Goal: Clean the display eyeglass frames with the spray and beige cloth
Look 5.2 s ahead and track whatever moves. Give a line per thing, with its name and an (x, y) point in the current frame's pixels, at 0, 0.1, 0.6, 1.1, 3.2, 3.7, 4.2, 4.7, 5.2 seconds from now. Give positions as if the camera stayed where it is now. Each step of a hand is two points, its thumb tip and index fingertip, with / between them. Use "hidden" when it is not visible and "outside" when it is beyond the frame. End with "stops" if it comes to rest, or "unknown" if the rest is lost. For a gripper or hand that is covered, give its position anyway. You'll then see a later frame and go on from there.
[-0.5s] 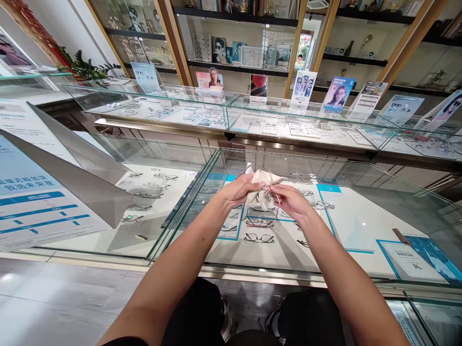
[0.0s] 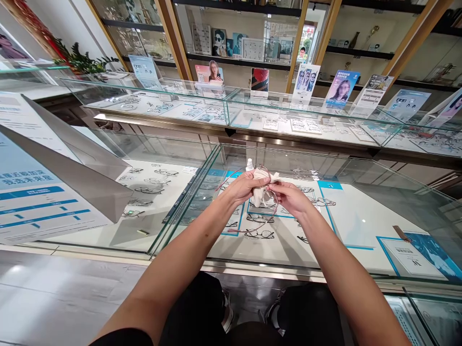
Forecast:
pink thin-rimmed eyeglasses: (266, 188) (265, 187) (270, 185) (271, 188) (271, 165) (264, 172) (268, 169) stops
beige cleaning cloth: (261, 187) (260, 187) (261, 185) (262, 186) (258, 173) (261, 174) (262, 173) (265, 171) (267, 168)
left hand: (270, 180)/(267, 179) (270, 177)/(266, 177) (267, 178)/(270, 172) (268, 169)/(268, 175) (251, 176)/(262, 156) (243, 182)/(260, 168) (248, 187)/(267, 160) (253, 184)/(264, 157) (262, 181)/(266, 155)

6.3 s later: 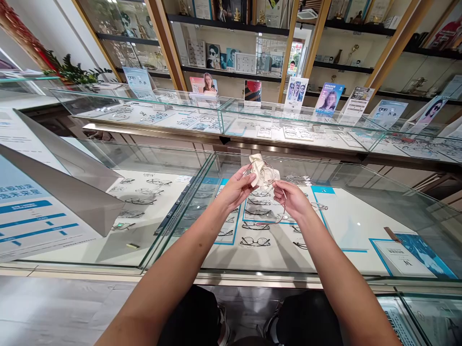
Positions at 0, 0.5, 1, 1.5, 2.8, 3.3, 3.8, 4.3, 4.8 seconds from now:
pink thin-rimmed eyeglasses: (261, 177) (262, 181) (262, 182) (260, 181) (267, 189) (266, 187) (268, 188) (264, 191) (264, 192)
beige cleaning cloth: (261, 172) (263, 176) (263, 179) (256, 187) (257, 191) stops
left hand: (256, 176)/(255, 165) (262, 178)/(261, 171) (261, 181)/(258, 172) (254, 178)/(249, 183) (259, 177)/(254, 178) (260, 176)/(264, 177) (257, 174)/(256, 178) (264, 179)/(261, 181) (265, 185)/(265, 182)
right hand: (275, 183)/(274, 186) (271, 187)/(269, 190) (274, 184)/(272, 187) (273, 185)/(271, 189) (270, 186)/(269, 189) (269, 187)/(267, 191) (272, 186)/(270, 189) (267, 190)/(265, 193) (267, 190)/(267, 193)

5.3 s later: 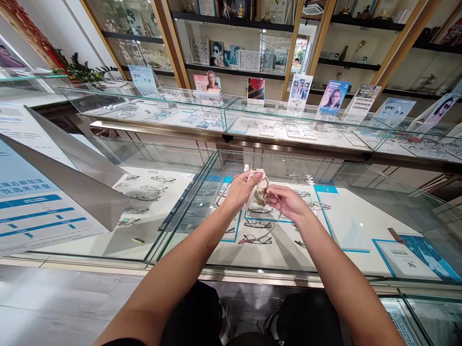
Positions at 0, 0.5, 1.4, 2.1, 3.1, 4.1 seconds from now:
pink thin-rimmed eyeglasses: (265, 190) (264, 192) (275, 183) (296, 166) (277, 175) (278, 173)
beige cleaning cloth: (258, 191) (257, 194) (258, 189) (257, 208) stops
left hand: (263, 175)/(263, 181) (266, 180)/(263, 182) (259, 170)/(261, 177) (261, 176)/(258, 184) (273, 188)/(272, 180) (270, 184)/(270, 180)
right hand: (269, 189)/(268, 192) (268, 191)/(267, 194) (279, 182)/(279, 185) (298, 168)/(298, 170) (293, 170)/(289, 171) (289, 172)/(287, 172)

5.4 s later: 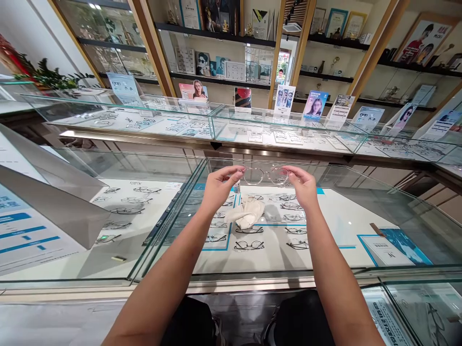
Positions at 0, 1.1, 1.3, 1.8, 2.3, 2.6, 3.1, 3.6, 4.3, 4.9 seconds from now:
pink thin-rimmed eyeglasses: (265, 173) hidden hidden hidden hidden hidden hidden (401, 152) (363, 167) (315, 152)

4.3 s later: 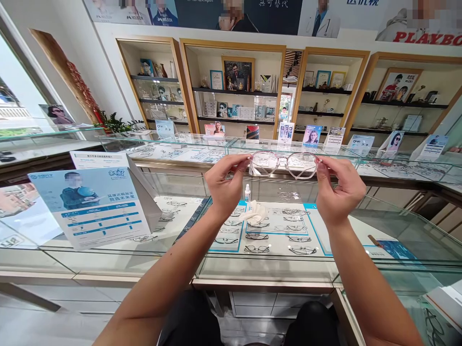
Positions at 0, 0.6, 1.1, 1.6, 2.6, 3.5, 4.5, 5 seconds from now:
pink thin-rimmed eyeglasses: (283, 162) (281, 162) (274, 175) (268, 183) (267, 198) (262, 199) (264, 192) (270, 187)
left hand: (248, 163)/(252, 159) (253, 167)/(254, 163) (252, 177)/(255, 175) (251, 187)/(254, 184) (254, 191)/(256, 192) (255, 192)/(258, 192) (266, 195)/(264, 199) (268, 189)/(266, 192)
right hand: (320, 167)/(317, 160) (310, 164)/(306, 164) (296, 172)/(293, 168) (285, 181)/(283, 179) (280, 194)/(276, 194) (267, 204)/(267, 205) (267, 199)/(263, 196) (290, 187)/(290, 188)

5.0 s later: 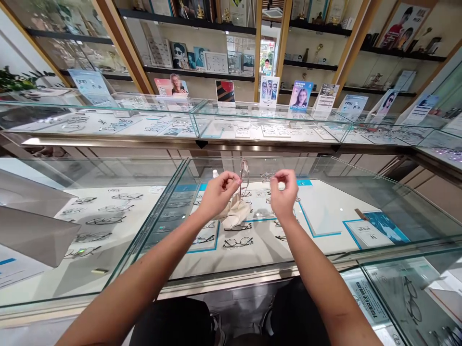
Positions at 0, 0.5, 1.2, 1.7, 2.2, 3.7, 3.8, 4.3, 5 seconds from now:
pink thin-rimmed eyeglasses: (245, 177) (283, 181) (285, 178) (281, 176) (277, 170) (237, 186) (237, 185) (236, 185) (223, 179)
left hand: (243, 181)/(240, 183) (278, 183)/(277, 183) (278, 186)/(278, 184) (277, 178)/(276, 176) (273, 171)/(271, 174) (235, 189)/(235, 192) (236, 190)/(236, 191) (236, 190)/(235, 191) (226, 181)/(223, 183)
right hand: (275, 177)/(275, 177) (315, 159)/(313, 163) (327, 159)/(304, 171) (324, 159)/(300, 171) (309, 158)/(292, 171) (236, 193)/(244, 188) (237, 192)/(245, 188) (240, 191)/(248, 187) (256, 182)/(264, 182)

